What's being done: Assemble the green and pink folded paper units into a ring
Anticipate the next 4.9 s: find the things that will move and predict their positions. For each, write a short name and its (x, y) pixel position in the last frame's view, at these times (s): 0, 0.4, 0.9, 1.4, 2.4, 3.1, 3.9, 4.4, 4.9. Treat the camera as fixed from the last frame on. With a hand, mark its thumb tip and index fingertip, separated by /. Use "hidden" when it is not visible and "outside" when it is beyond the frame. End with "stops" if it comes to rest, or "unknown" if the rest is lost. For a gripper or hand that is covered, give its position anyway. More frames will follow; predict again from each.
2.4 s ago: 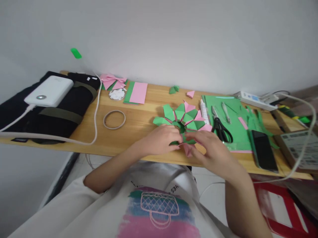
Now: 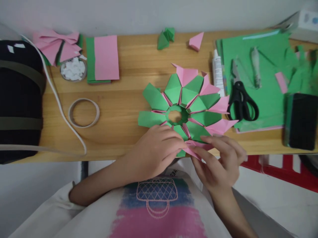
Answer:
green and pink origami ring: (182, 114) (181, 115) (181, 114) (181, 113) (184, 110) (185, 109) (185, 108) (181, 98) (172, 106)
left hand: (180, 148)/(185, 150) (184, 146)/(187, 147) (183, 143)/(177, 149) (186, 138)/(178, 148) (193, 139)/(188, 140) (193, 137)/(191, 139) (190, 134)/(185, 140) (173, 120)/(166, 121) (141, 121)/(143, 115)
right hand: (193, 148)/(192, 147) (192, 147)/(191, 147) (194, 145)/(192, 145) (193, 140)/(194, 140) (199, 147)/(194, 139) (205, 146)/(198, 143) (202, 144)/(198, 143) (180, 109)/(177, 107) (143, 103)/(138, 105)

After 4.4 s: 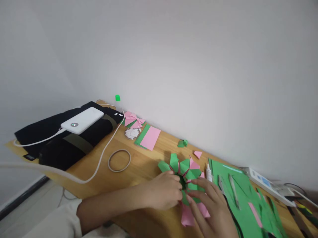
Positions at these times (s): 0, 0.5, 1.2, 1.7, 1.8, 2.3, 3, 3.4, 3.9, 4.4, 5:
green and pink origami ring: (184, 184) (177, 188) (179, 182) (181, 187) stops
thin roll of tape: (119, 160) (119, 160) (144, 173) (189, 162) (200, 160) (199, 144) (199, 152) (200, 155) (192, 156) (195, 154) (191, 155)
left hand: (178, 203)/(173, 201) (160, 192)/(163, 187) (133, 179)/(134, 180) (182, 177)/(187, 184) (188, 176)/(200, 181) (195, 160)/(207, 164) (195, 164)/(211, 152) (195, 161)/(205, 155) (191, 158)/(201, 151) (192, 154)/(200, 148) (190, 156)/(202, 149)
right hand: (189, 197)/(187, 195) (172, 182)/(168, 182) (164, 195)/(162, 181) (208, 175)/(207, 155) (214, 175)/(220, 154) (210, 167)/(218, 157) (203, 167)/(210, 167) (208, 162)/(218, 149) (205, 162)/(203, 158) (210, 163)/(205, 154) (200, 164)/(197, 157)

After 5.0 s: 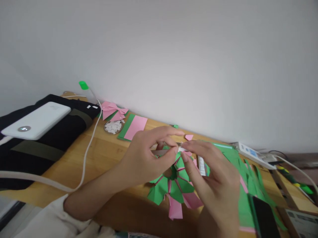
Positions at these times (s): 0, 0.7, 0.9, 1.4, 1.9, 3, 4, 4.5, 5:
thin roll of tape: (171, 150) (177, 145) (176, 150) (149, 108) (102, 151) (100, 147) stops
small white tape strip: hidden hidden hidden (251, 156) (206, 138) (211, 164) (197, 183) (194, 180) (163, 187)
left hand: (173, 148)/(187, 138) (177, 150)/(185, 143) (179, 152)/(184, 143) (149, 110)/(146, 97) (121, 142)/(121, 141) (199, 169)/(192, 166) (191, 182)/(188, 193) (188, 177)/(184, 184) (153, 188)/(161, 184)
right hand: (186, 156)/(182, 149) (188, 158)/(184, 154) (188, 161)/(185, 156) (251, 163)/(248, 154) (234, 153)/(215, 138) unknown

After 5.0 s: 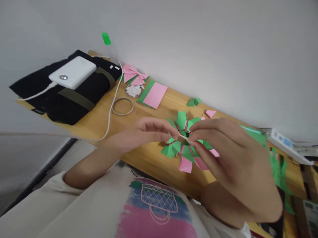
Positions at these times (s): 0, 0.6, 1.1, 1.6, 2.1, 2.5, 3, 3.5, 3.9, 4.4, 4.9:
green and pink origami ring: (187, 139) (186, 137) (187, 137) (190, 137) (193, 142) (197, 153) (183, 172) (186, 164) (186, 162) stops
small white tape strip: (183, 136) (174, 128) (201, 127) (206, 128) (222, 147) (249, 141) (205, 133) (210, 143) (201, 162) (201, 161) (199, 159)
left hand: (173, 136)/(180, 135) (152, 144)/(166, 138) (164, 147)/(175, 137) (174, 144)/(177, 144) (195, 158)/(195, 156) (215, 164)/(206, 166) (207, 182)/(197, 180) (192, 168)/(188, 171) (195, 163)/(191, 166) (197, 163)/(193, 166) (196, 160)/(193, 164)
right hand: (195, 140)/(192, 143) (171, 157)/(174, 132) (179, 150)/(198, 130) (190, 152)/(205, 131) (201, 159)/(225, 146) (222, 162)/(245, 144) (218, 174)/(205, 137) (215, 146)/(210, 145) (207, 158)/(201, 162) (206, 155)/(201, 159) (203, 154)/(203, 157)

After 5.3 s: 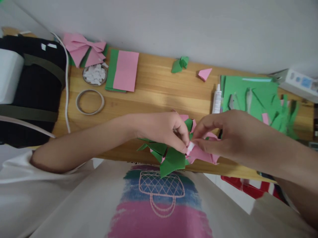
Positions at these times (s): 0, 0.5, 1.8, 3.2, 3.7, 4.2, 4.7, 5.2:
green and pink origami ring: (179, 147) (181, 146) (178, 149) (181, 148) (180, 149) (178, 150) (182, 148) (211, 142)
small white tape strip: (190, 147) (190, 150) (181, 149) (184, 148) (181, 149) (181, 149) (185, 146) (222, 130)
left hand: (186, 153)/(185, 154) (189, 154)/(183, 155) (173, 145)/(171, 155) (179, 146)/(174, 157) (171, 143)/(175, 155) (172, 144)/(177, 156) (178, 141)/(183, 153) (205, 133)/(223, 147)
right hand: (198, 143)/(197, 151) (198, 137)/(197, 141) (188, 144)/(187, 156) (189, 147)/(188, 156) (193, 147)/(192, 154) (189, 150)/(187, 155) (192, 141)/(192, 145) unknown

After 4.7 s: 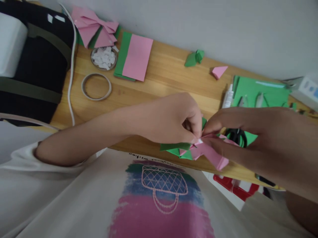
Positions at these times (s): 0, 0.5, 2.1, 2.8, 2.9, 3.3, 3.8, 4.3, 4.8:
green and pink origami ring: (196, 143) (240, 137) (229, 190) (177, 191) (162, 186) (117, 132) (118, 136) (119, 134) (121, 134)
small white tape strip: (199, 141) (257, 126) hidden (140, 46) (119, 49) (103, 51) (99, 50) (95, 48) hidden
left hand: (192, 135)/(196, 148) (236, 127)/(254, 144) unknown

